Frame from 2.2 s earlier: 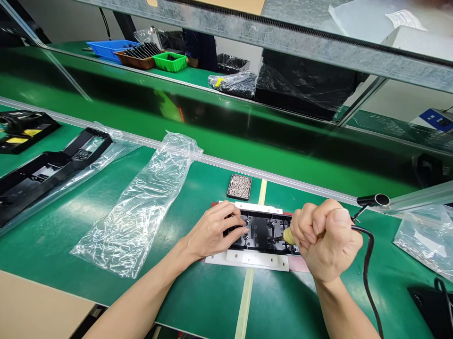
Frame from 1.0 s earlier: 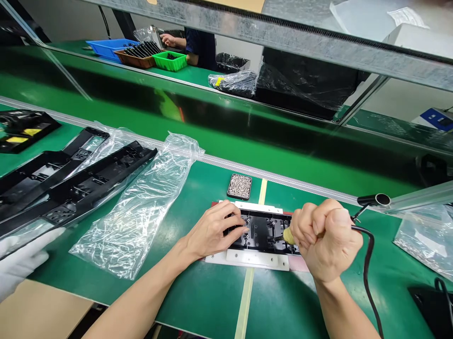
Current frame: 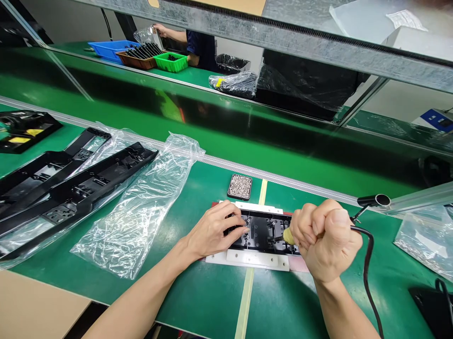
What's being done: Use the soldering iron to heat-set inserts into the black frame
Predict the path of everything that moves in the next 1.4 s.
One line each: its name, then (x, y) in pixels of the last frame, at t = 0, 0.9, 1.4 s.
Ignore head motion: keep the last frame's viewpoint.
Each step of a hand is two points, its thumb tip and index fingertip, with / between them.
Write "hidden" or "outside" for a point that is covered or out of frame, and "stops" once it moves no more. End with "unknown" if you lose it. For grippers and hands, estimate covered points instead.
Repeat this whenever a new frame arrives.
right hand: (334, 205)/(318, 236) (333, 203)/(318, 235) (347, 202)/(332, 232)

